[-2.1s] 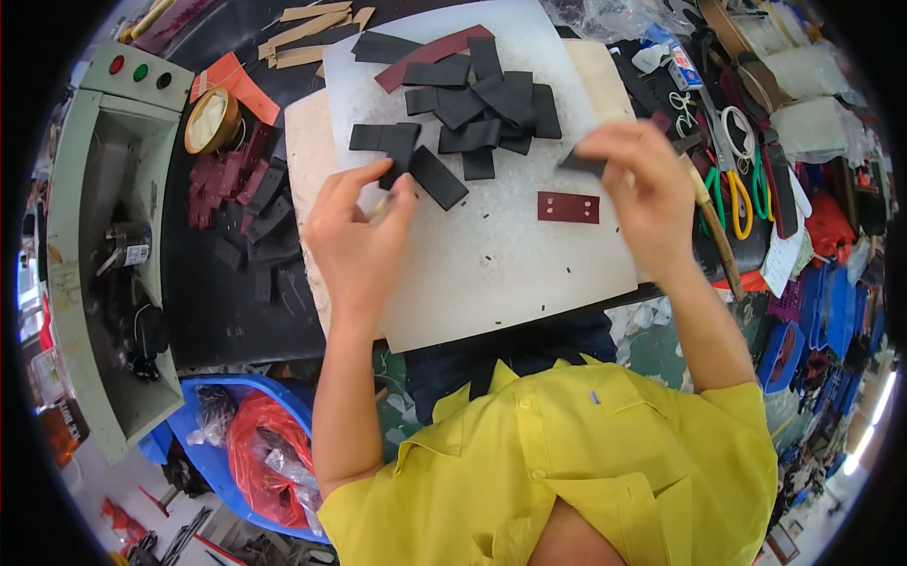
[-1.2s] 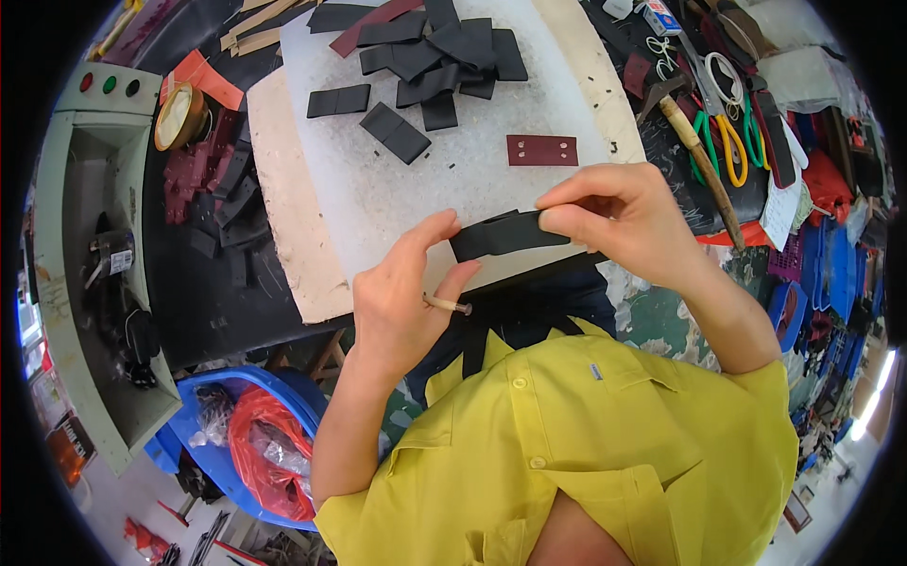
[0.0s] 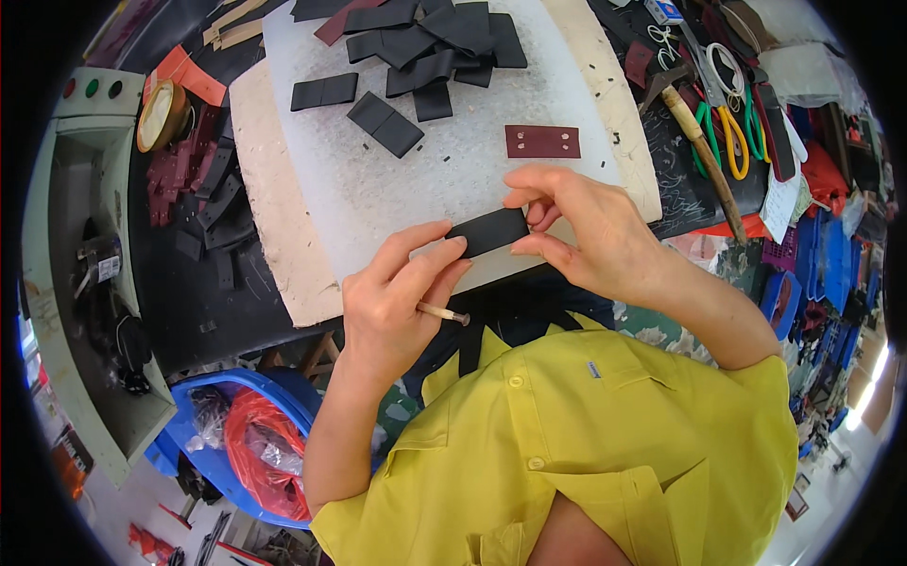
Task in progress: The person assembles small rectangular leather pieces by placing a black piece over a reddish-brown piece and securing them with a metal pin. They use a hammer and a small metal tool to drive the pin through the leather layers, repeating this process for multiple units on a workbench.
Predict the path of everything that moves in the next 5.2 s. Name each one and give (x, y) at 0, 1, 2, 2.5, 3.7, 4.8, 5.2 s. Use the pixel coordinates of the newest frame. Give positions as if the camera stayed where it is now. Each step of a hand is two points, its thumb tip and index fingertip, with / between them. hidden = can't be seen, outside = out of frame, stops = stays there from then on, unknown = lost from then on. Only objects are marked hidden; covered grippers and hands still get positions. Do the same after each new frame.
wooden-handled hammer: (692, 134) (692, 134) (692, 134) (692, 134) (692, 134) (695, 134) (730, 121)
small metal punch: (434, 310) (444, 313) (443, 311) (437, 309) (447, 197) (474, 220) (500, 220)
reddish-brown template with holes: (543, 141) (538, 159) (481, 234) (485, 232) (491, 238) (504, 228) (504, 228)
left hand: (459, 263)/(458, 244) (459, 264)/(460, 246) (461, 263)/(464, 245) (457, 262)/(463, 246) (465, 183)/(465, 164) (502, 217)/(482, 232) (507, 216)/(494, 235)
right hand: (523, 247)/(511, 184) (560, 170)/(553, 152) (510, 226)/(514, 215) (530, 243)/(531, 224) (531, 238)/(531, 235) (668, 116)/(681, 103) (694, 112)/(708, 103)

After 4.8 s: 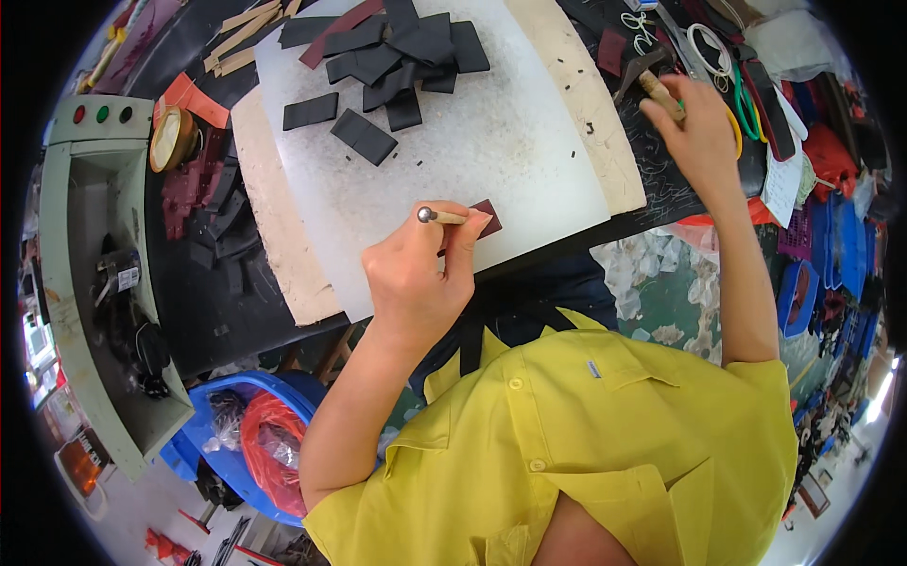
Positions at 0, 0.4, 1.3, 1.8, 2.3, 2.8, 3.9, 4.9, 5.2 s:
wooden-handled hammer: (679, 116) (709, 97) (599, 212) (606, 214) (750, 72) (584, 215) (590, 192) (556, 215) (557, 216)
small metal punch: (449, 218) (474, 216) (436, 205) (436, 202) (488, 180) (440, 192) (431, 229) (385, 221) (387, 221)
left hand: (477, 213)/(456, 228) (482, 211)/(468, 230) (463, 201)/(451, 212) (467, 200)/(452, 208) (494, 192)/(474, 211) (461, 198)/(450, 200) (438, 232)/(425, 243) (406, 220)/(398, 225) (412, 219)/(403, 227)
right hand: (649, 100)/(661, 86) (669, 91)/(685, 81) (562, 224)/(581, 188) (568, 223)/(578, 198) (623, 158)/(673, 135) (565, 221)/(584, 198) (556, 206)/(591, 179) (535, 230)/(556, 204) (539, 234)/(557, 206)

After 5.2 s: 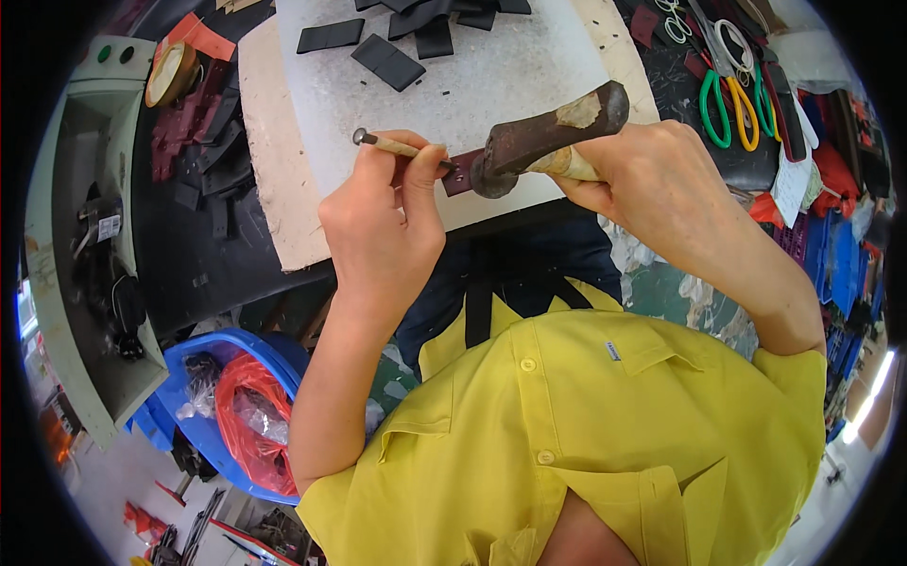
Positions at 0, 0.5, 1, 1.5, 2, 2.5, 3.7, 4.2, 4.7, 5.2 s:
wooden-handled hammer: (590, 166) hidden (735, 96) (712, 99) stops
small metal punch: (404, 150) (466, 136) (501, 142) (385, 172) (323, 117) (278, 79) (458, 218) (456, 217) (455, 215) (476, 203)
reddish-brown template with holes: (466, 173) (466, 173) (466, 173) (492, 127) (563, 43) (563, 43) (563, 43) (563, 43) (567, 47) (504, 158)
black leather piece: hidden hidden hidden (484, 163) (215, 147) hidden hidden hidden hidden hidden
black leather piece: (330, 35) (330, 35) (330, 35) (330, 35) (330, 35) (307, 36) hidden hidden hidden hidden
black leather piece: (514, 6) (514, 6) (514, 6) (514, 6) (514, 6) outside (501, 170) (503, 172) (501, 172) (485, 161)
left hand: (433, 151)/(421, 158) (473, 150)/(453, 162) (481, 159)/(463, 153) (425, 180)/(414, 149) (237, 140)/(220, 128) (297, 77)/(283, 54) (463, 206)/(479, 181) (465, 205)/(474, 181) (465, 202)/(473, 180) (462, 205)/(474, 171)

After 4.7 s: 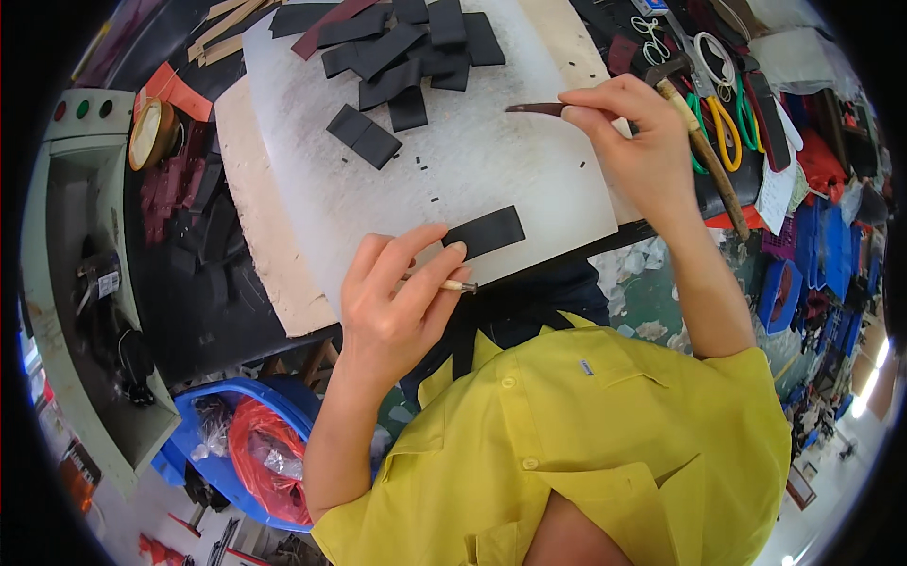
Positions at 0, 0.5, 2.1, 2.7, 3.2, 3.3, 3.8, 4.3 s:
small metal punch: (442, 283) (460, 271) (448, 278) (343, 233) (455, 194) (448, 200) (465, 214) (471, 220)
reddish-brown template with holes: (541, 109) (484, 234) (480, 234) (480, 235) (490, 237) (490, 236) (499, 231) (498, 229)
black leather piece: (483, 233) (465, 226) hidden hidden hidden hidden hidden hidden
left hand: (450, 267)/(456, 250) (448, 269)/(456, 243) (451, 267)/(461, 247) (377, 244)/(381, 229) (474, 202)/(467, 185) (471, 203)/(467, 198) (494, 214)/(471, 231) (499, 214)/(476, 232)
right hand: (568, 118)/(565, 101) (510, 222)/(512, 218) (528, 247)/(529, 228) (534, 237)/(532, 230) (535, 236)/(532, 231) (533, 236)/(531, 230) (534, 231)/(536, 224) (680, 100)/(698, 97)

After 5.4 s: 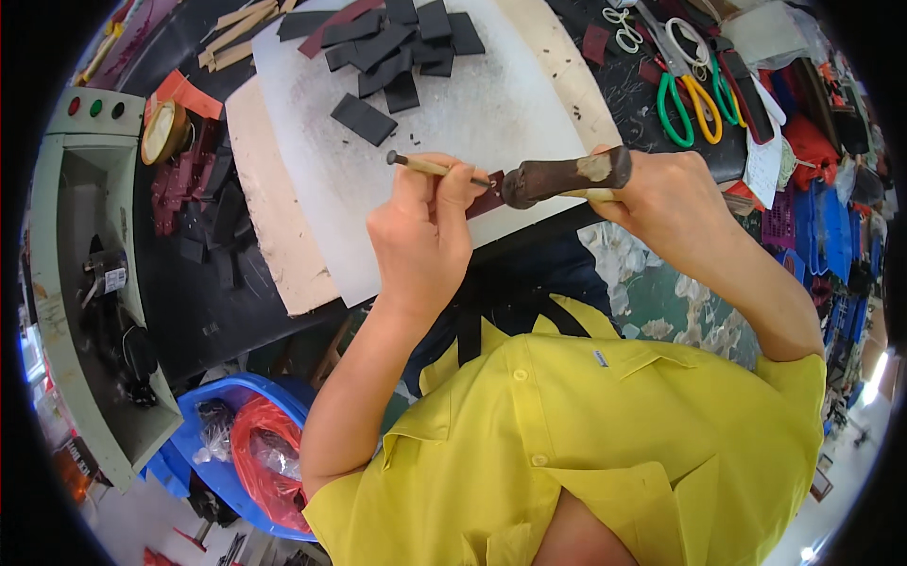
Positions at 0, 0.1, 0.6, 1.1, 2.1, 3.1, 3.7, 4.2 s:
wooden-handled hammer: (607, 192) (609, 193) (612, 187) (669, 95) (601, 193) (625, 103) (562, 192) (564, 187)
small metal punch: (439, 170) (440, 169) (470, 171) (495, 155) (399, 202) (458, 184) (402, 183) (420, 185)
left hand: (464, 170)/(460, 173) (465, 167)/(458, 172) (491, 169)/(475, 182) (500, 167)/(483, 179) (418, 196)/(415, 201) (461, 197)/(446, 208) (421, 181)/(414, 188) (439, 188)/(429, 193)
right hand: (595, 201)/(611, 174) (596, 202)/(613, 175) (598, 193)/(614, 166) (643, 111)/(668, 93) (598, 187)/(606, 174) (606, 130)/(620, 107) (571, 185)/(578, 174) (570, 183)/(579, 169)

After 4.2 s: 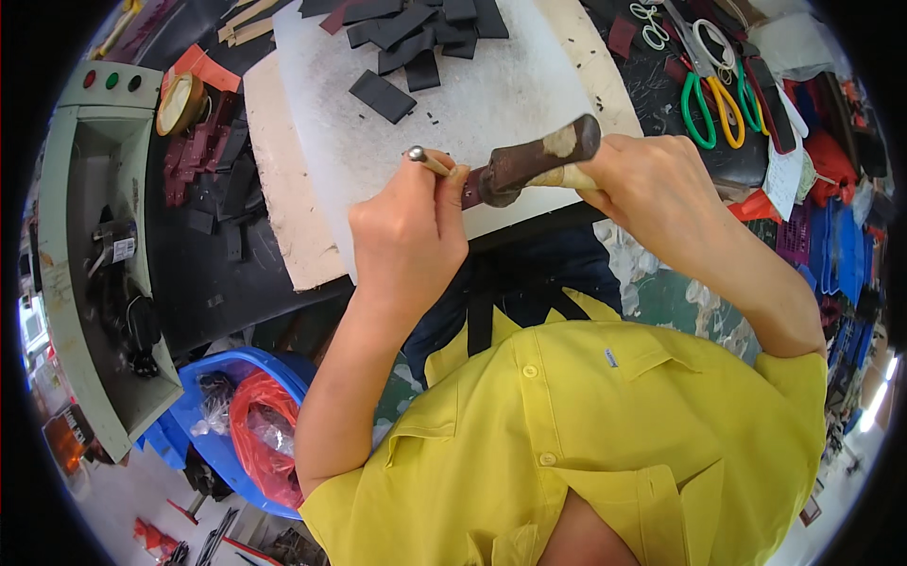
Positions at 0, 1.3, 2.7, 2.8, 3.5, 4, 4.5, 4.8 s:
wooden-handled hammer: (581, 177) (678, 82) stops
small metal punch: (435, 166) (409, 193) (364, 94) (362, 110) (331, 182) (324, 226) (320, 232) (393, 224)
black leather piece: (383, 96) (383, 96) (386, 103) (391, 108) (353, 184) (348, 183) (343, 186) (437, 184)
black leather piece: (402, 25) (402, 25) (405, 29) (405, 25) (421, 186) (418, 148) (441, 366) (473, 261)
left hand: (454, 170)/(443, 174) (443, 209)/(427, 178) (363, 116)/(368, 88) (362, 124)/(364, 97) (358, 181)/(335, 151) (336, 219)/(324, 196) (343, 227)/(320, 200) (411, 222)/(390, 185)
right hand: (588, 174)/(598, 160) (523, 169)/(527, 152) (427, 13)/outside (436, 21)/(432, 4) (473, 177)/(457, 167) (466, 177)/(450, 167) (481, 312)/(459, 310) (512, 227)/(502, 217)

